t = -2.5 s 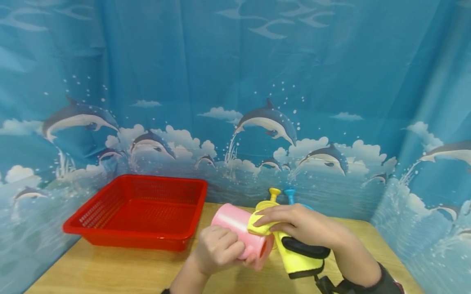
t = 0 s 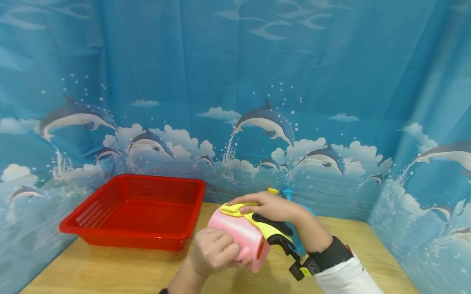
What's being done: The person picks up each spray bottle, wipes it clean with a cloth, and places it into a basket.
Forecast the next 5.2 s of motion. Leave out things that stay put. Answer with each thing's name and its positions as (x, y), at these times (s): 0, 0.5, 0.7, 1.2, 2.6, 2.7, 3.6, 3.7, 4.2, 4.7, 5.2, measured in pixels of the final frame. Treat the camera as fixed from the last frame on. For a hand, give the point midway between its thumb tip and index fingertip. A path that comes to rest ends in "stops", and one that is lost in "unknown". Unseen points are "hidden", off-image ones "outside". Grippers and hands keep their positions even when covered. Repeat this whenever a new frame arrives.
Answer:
yellow cloth with black trim: (263, 227) (264, 226) (277, 233) (296, 244) (272, 226) (275, 228) (281, 242) (280, 240) (270, 224) (274, 228) (284, 244)
left hand: (238, 253) (238, 254) (235, 252) (234, 251) (230, 251) (228, 250) (228, 250) (227, 250) (231, 254) (224, 252) (217, 249)
right hand: (233, 208) (235, 210) (244, 212) (264, 218) (240, 208) (244, 209) (252, 212) (249, 210) (233, 207) (238, 211) (244, 223)

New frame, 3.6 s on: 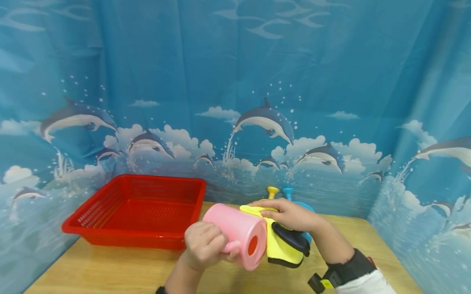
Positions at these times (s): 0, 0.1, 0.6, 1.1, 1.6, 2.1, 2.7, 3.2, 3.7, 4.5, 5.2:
yellow cloth with black trim: (281, 239) (280, 238) (271, 222) (274, 226) (285, 242) (291, 252) (285, 252) (286, 249) (283, 239) (283, 239) (283, 244)
left hand: (228, 248) (228, 248) (231, 252) (225, 249) (217, 246) (214, 243) (216, 244) (229, 253) (223, 247) (224, 246) (227, 247)
right hand: (253, 210) (249, 209) (234, 205) (238, 209) (245, 222) (254, 229) (251, 231) (245, 223) (260, 207) (270, 205) (273, 210)

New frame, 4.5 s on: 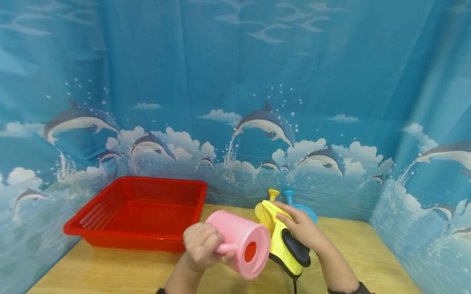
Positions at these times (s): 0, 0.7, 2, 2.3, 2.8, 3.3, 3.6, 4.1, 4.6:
pink watering can: (238, 242) (239, 244) (205, 222) (184, 209) (160, 200) (139, 191) (131, 191) (123, 194) (116, 202)
yellow cloth with black trim: (284, 242) (284, 247) (297, 231) (300, 231) (309, 228) (314, 226) (317, 226) stops
left hand: (225, 248) (228, 250) (182, 218) (158, 201) (133, 189) (106, 183) (97, 186) (89, 193) (87, 199)
right hand: (271, 208) (274, 212) (304, 206) (307, 205) (319, 203) (325, 201) (327, 201) (328, 202) (331, 202)

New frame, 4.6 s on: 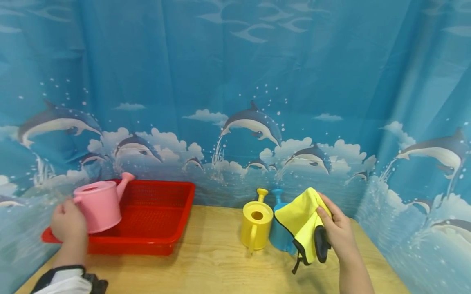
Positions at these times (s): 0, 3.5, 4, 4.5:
pink watering can: (99, 207) hidden hidden (101, 217)

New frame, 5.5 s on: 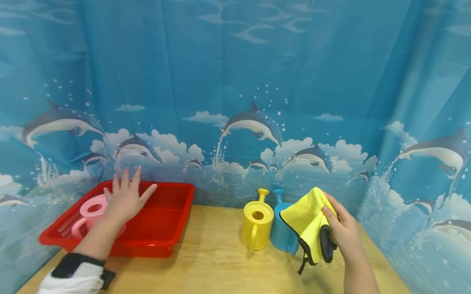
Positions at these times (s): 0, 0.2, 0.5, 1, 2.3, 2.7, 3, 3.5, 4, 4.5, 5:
yellow watering can: (258, 225) (258, 225) (258, 225) (258, 225) (258, 225) (258, 225) (258, 225) (258, 224) (256, 229) (253, 233) (252, 233)
left hand: (146, 177) (167, 182) (186, 188) (211, 198) (248, 227) (254, 237) (255, 241) (257, 240) (255, 242) (250, 229) (241, 217)

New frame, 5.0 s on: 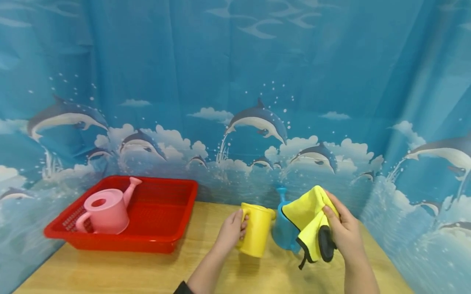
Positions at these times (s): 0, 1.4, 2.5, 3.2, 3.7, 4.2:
yellow cloth with black trim: (311, 222) (272, 235) (266, 232) (253, 244) (254, 237) (262, 223)
yellow watering can: (256, 230) (253, 228) (248, 228) (230, 208) (238, 214) (244, 222)
left hand: (245, 215) (243, 214) (240, 215) (210, 203) (226, 210) (233, 213)
right hand: (323, 198) (267, 215) (253, 226) (238, 239) (248, 224) (253, 207)

